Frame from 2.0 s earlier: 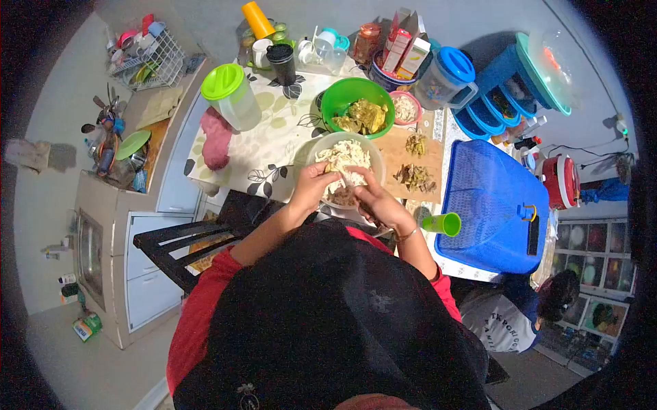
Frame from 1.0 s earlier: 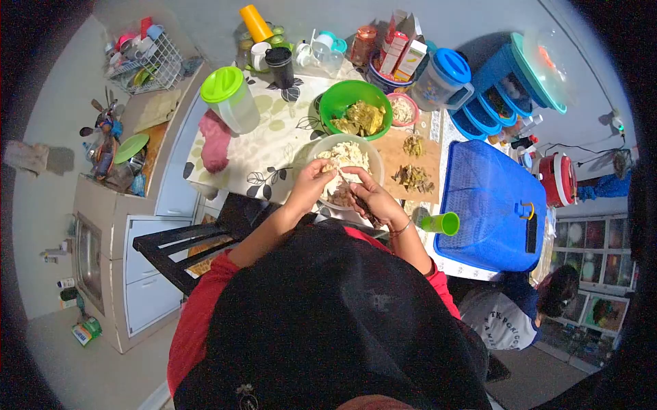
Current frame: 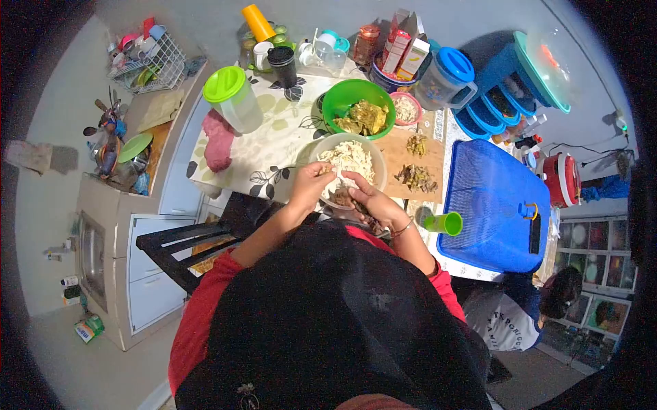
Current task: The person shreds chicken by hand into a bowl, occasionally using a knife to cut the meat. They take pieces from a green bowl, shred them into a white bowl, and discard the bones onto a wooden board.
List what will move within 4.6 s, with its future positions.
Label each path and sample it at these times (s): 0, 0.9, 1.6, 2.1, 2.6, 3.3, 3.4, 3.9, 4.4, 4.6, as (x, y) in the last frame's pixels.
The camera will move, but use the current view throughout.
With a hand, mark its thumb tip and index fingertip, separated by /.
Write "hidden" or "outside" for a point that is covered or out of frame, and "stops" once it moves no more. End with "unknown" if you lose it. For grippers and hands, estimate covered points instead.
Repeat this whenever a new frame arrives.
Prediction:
small knife with dark handle: (354, 201) (356, 202) (355, 199) (357, 199) (357, 197) (362, 189) (357, 202) stops

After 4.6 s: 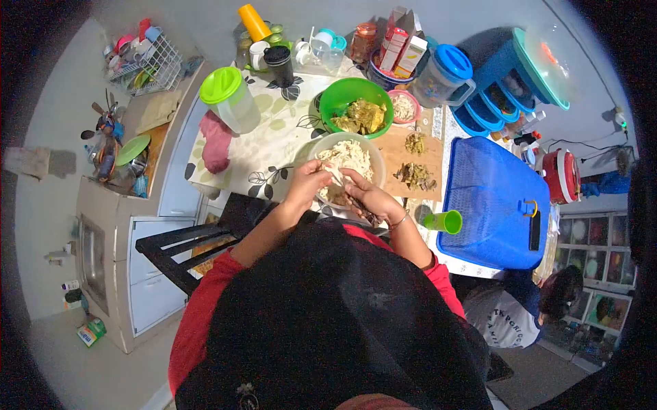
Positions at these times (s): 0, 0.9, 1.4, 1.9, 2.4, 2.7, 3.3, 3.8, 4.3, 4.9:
small knife with dark handle: (353, 201) (362, 195) (363, 191) (356, 195) (357, 198) (358, 198) (363, 198) (359, 191) stops
piece of white chicken meat: (332, 172) (332, 174) (328, 169) (332, 170) (333, 172) (333, 172) (326, 169) (321, 164) (330, 166) (339, 169)
right hand: (349, 184)/(341, 173) (353, 181)/(346, 170) (351, 170)/(348, 156) (350, 183)/(340, 172) (350, 185)/(345, 173) (351, 184)/(347, 171) (352, 183)/(344, 173) (351, 176)/(353, 162) (362, 177)/(363, 168) (360, 175)/(350, 165)

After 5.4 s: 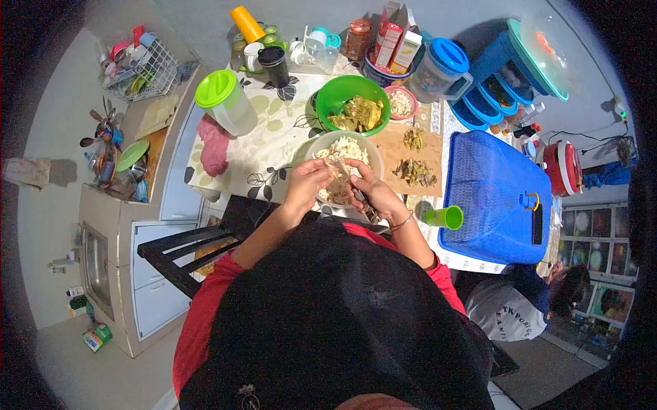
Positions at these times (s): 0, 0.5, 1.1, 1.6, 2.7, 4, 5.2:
small knife with dark handle: (356, 191) (355, 193) (359, 192) (361, 179) (369, 177) (399, 194) (397, 186)
bony chicken piece with skin: hidden hidden hidden hidden hidden (342, 122) (350, 91)
left hand: (329, 169)/(330, 164) (329, 170)/(329, 165) (328, 171)/(330, 163) (338, 171)/(343, 163) (354, 124)/(357, 121) (346, 120)/(339, 115) (355, 94)/(358, 94)
right hand: (352, 179)/(343, 168) (348, 179)/(340, 168) (355, 184)/(349, 168) (366, 182)/(365, 174) (372, 184)/(370, 167) (400, 187)/(392, 183) (399, 181)/(392, 176)

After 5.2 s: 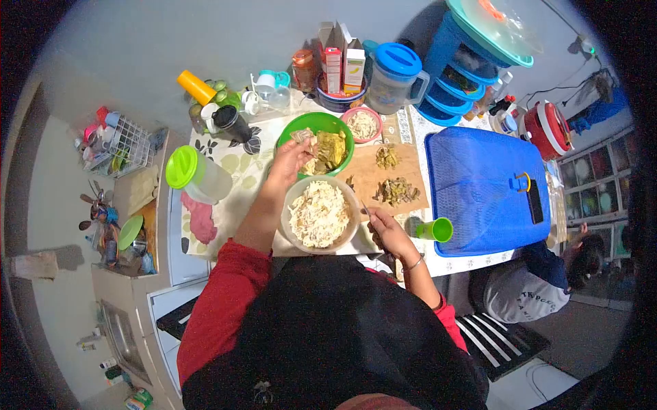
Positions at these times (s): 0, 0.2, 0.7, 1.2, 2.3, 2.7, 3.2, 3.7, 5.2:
small knife with dark handle: (372, 222) (349, 209) (324, 232) (323, 227) (324, 233) (328, 227) (321, 235) (324, 232) (395, 215)
bony chicken piece with skin: (303, 138) (305, 160) (286, 197) (291, 204) (291, 206) (285, 205) (291, 208) (294, 209) (382, 197)
left hand: (308, 140)/(311, 138) (309, 163)/(312, 157) (294, 206)/(292, 196) (283, 207)/(290, 199) (294, 215)/(300, 207) (288, 213)/(290, 203) (293, 216)/(292, 204) (285, 213)/(291, 205) (295, 188)/(299, 183)
right hand: (371, 218)/(364, 213) (350, 202)/(343, 188) (316, 219)/(305, 204) (321, 219)/(311, 204) (322, 226)/(306, 213) (326, 221)/(310, 206) (312, 226)/(300, 212) (316, 220)/(303, 206) (394, 203)/(389, 195)

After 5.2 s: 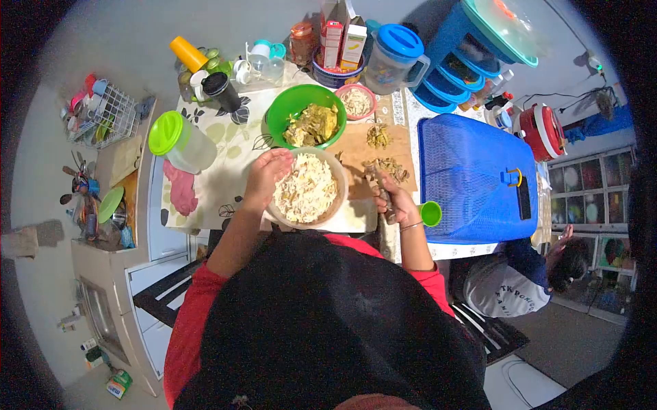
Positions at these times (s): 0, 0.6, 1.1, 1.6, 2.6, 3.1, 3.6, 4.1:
small knife with dark handle: (384, 194) (366, 180) (372, 201) (374, 202) (322, 210) (314, 213) (314, 220) (311, 215)
chunk of pale chicken meat: hidden hidden (301, 136) (299, 129) (290, 187) (283, 194) (289, 199) (285, 196)
left hand: (283, 157)/(287, 153) (283, 134)/(284, 128) (303, 139)/(296, 135) (306, 118)/(305, 120) (293, 185)/(300, 178) (288, 196)/(292, 187) (291, 198)/(296, 194) (288, 193)/(291, 187)
right hand: (384, 181)/(380, 173) (359, 180)/(362, 172) (373, 194)/(367, 191) (374, 196)/(367, 194) (314, 199)/(301, 184) (307, 205)/(297, 191) (309, 210)/(299, 196) (306, 204)/(295, 191)

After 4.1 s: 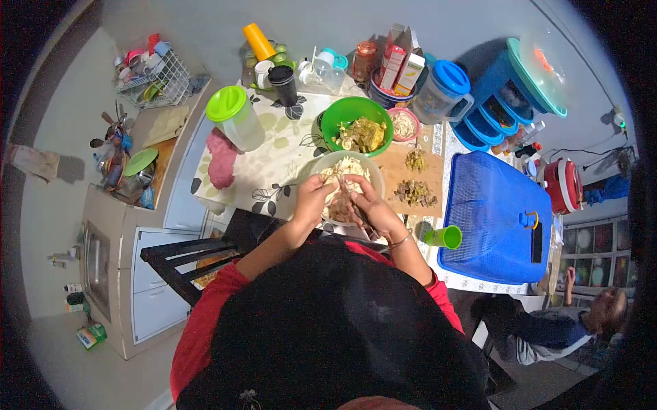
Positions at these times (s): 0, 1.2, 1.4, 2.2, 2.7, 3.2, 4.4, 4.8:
left hand: (335, 183)/(338, 179) (336, 185)/(342, 182) (337, 185)/(341, 184) (337, 189)/(344, 188) (341, 190)/(343, 184) (339, 190)/(339, 178) (327, 173)/(339, 170) (324, 173)/(340, 172)

